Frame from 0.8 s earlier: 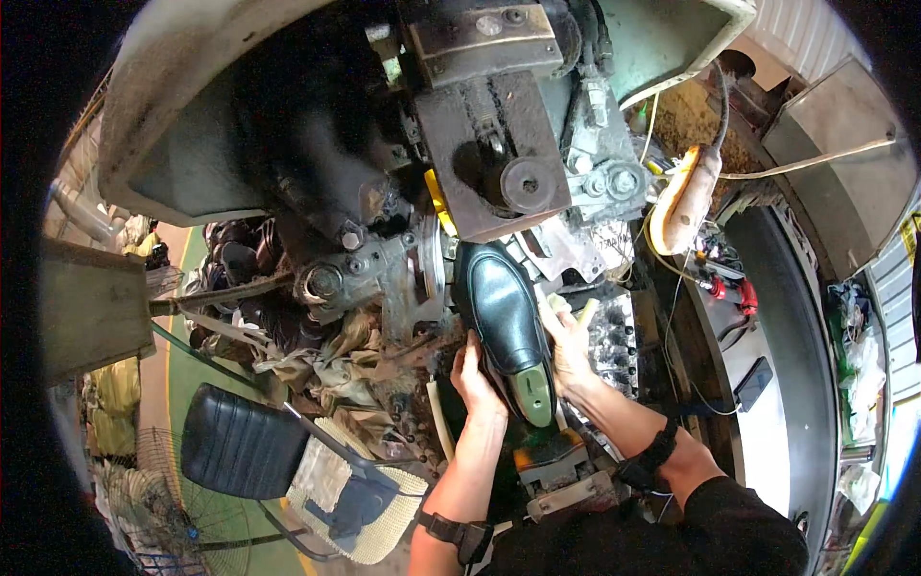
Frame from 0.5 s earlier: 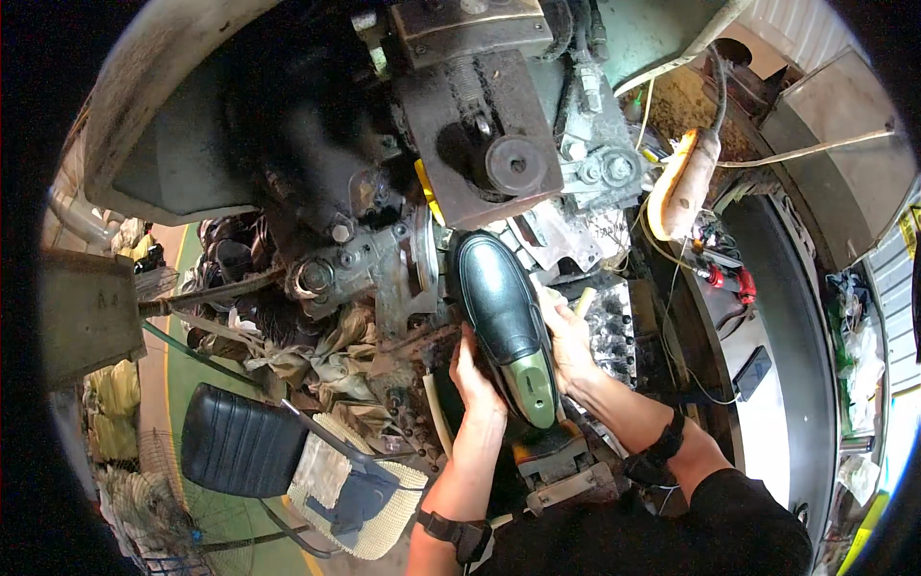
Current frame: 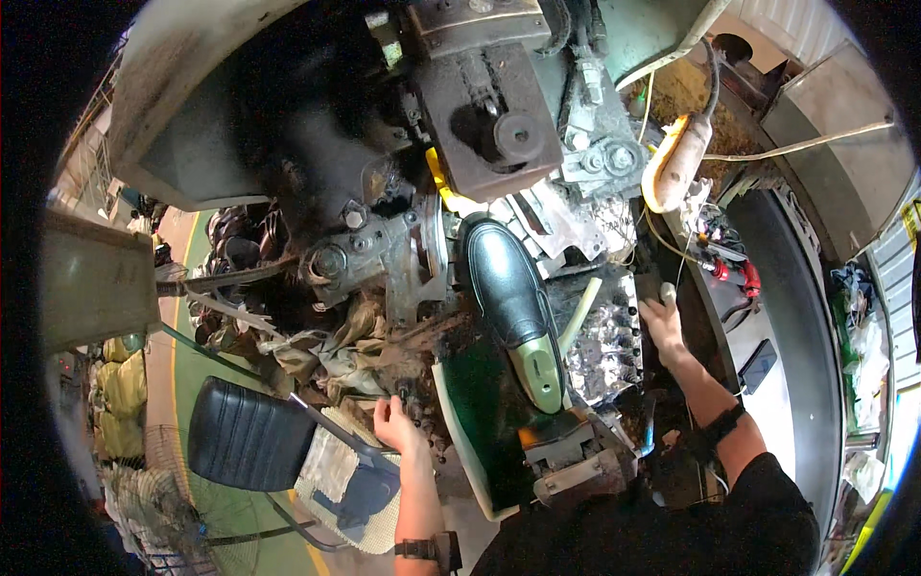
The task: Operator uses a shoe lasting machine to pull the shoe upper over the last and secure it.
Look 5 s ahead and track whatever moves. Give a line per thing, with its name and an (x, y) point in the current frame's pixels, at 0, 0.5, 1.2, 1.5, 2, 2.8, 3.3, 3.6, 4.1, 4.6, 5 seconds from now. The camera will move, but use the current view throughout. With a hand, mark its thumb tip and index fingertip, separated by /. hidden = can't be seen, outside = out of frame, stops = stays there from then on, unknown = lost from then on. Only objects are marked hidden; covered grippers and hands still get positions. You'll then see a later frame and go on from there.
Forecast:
black leather shoe on green last: (514, 308) (514, 308) (514, 308) (514, 308) (508, 313) (519, 314) (522, 317) (521, 313) (526, 315) (529, 320) (539, 314)
left hand: (393, 396)/(383, 396) (438, 412)/(428, 408) (402, 428)/(398, 425) (472, 370)/(443, 341) (558, 353)/(485, 313) (560, 354)/(486, 316) (557, 354)/(485, 316) (555, 353)/(491, 316) (561, 355)/(491, 313) (497, 381)/(464, 350) (502, 376)/(471, 347)
right hand: (637, 305)/(647, 292) (644, 361)/(664, 343) (660, 356)/(662, 352) (639, 320)/(638, 303) (600, 345)/(601, 328) (601, 346)/(601, 331) (594, 348)/(594, 326) (547, 323)/(550, 268) (587, 343)/(577, 305) (514, 392)/(556, 292) (532, 384)/(571, 285)

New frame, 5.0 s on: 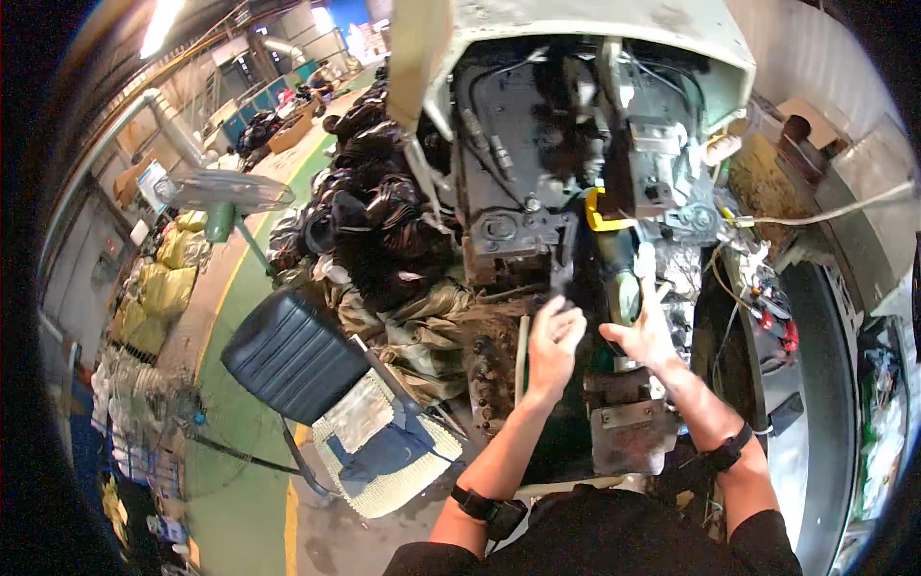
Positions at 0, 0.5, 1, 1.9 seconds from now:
black leather shoe on green last: (619, 276) (659, 388) (763, 434) outside
left hand: (580, 322)/(559, 299) (687, 364)/(675, 324) (765, 390)/(759, 387) (734, 463)/(733, 449)
right hand: (603, 331)/(645, 260) (658, 470)/(692, 424) (768, 480)/(784, 462) (779, 547)/(790, 541)

